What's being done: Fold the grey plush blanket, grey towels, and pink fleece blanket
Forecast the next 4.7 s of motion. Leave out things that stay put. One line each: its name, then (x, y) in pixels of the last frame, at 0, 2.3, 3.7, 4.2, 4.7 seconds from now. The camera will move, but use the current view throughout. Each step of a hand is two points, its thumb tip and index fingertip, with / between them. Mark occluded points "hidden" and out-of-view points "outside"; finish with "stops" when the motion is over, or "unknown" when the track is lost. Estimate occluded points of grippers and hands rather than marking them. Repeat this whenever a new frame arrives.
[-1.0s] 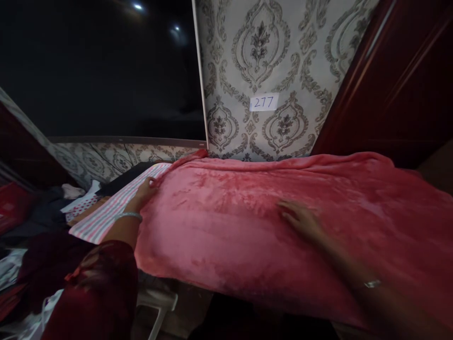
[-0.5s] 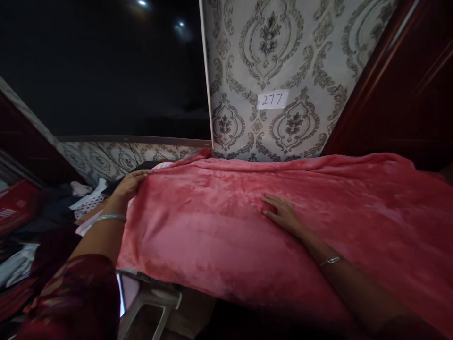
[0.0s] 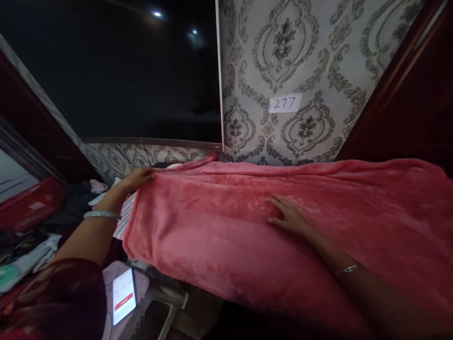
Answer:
pink fleece blanket: (311, 231) (375, 222) (304, 216) (322, 224) (363, 235)
left hand: (160, 177)/(159, 178) (162, 83)/(155, 82) (187, 218)/(186, 221) (191, 250)/(187, 252) (186, 249)/(176, 249)
right hand: (267, 219)/(267, 199) (398, 104)/(414, 101) (298, 231)/(287, 228) (329, 246)/(319, 244) (333, 256)/(316, 253)

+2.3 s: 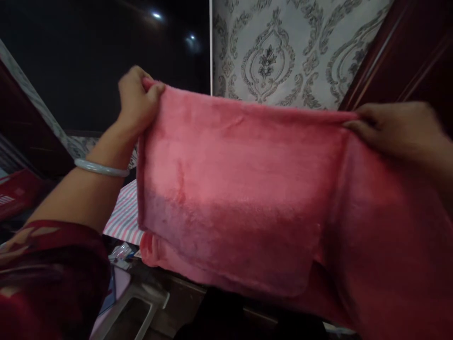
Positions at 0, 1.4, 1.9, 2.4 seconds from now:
pink fleece blanket: (319, 208) (275, 209) (287, 214) (315, 222)
left hand: (160, 88)/(154, 86) (174, 210)/(172, 213) (176, 238)/(172, 240) (171, 236)/(162, 238)
right hand: (338, 123)/(350, 121) (271, 223)/(263, 221) (293, 234)/(287, 233) (296, 242)/(284, 240)

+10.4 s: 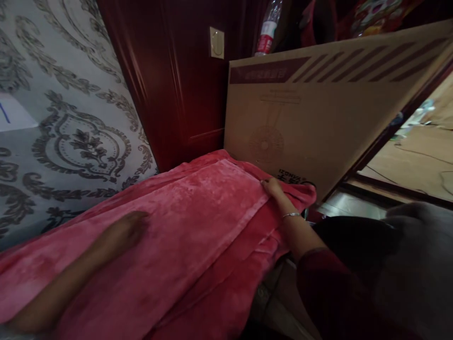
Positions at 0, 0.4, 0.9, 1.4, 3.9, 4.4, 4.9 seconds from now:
pink fleece blanket: (124, 255) (129, 253) (149, 240) (147, 249) (95, 310) (97, 319) (103, 310)
left hand: (138, 224)/(144, 218) (248, 210)/(249, 200) (262, 201)/(264, 199) (263, 223)/(267, 208) (127, 333)/(148, 301) outside outside/(123, 332)
right hand: (260, 182)/(259, 184) (277, 196)/(272, 191) (277, 197)/(272, 190) unknown

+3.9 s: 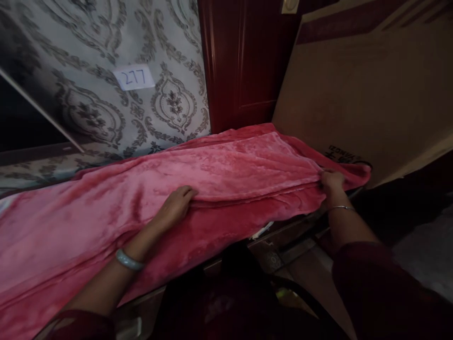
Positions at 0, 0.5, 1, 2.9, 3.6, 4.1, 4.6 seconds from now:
pink fleece blanket: (173, 189) (173, 194) (175, 192) (180, 177) (219, 162) (225, 157) (223, 162)
left hand: (188, 199)/(198, 194) (183, 205)/(187, 208) (180, 203)/(185, 202) (185, 199)/(195, 196) (268, 134)/(261, 138) (265, 131)/(262, 129) (267, 137)/(267, 129)
right hand: (318, 174)/(318, 172) (317, 176)/(320, 173) (317, 175)/(317, 174) (315, 166)/(317, 166) (316, 167)/(316, 165) stops

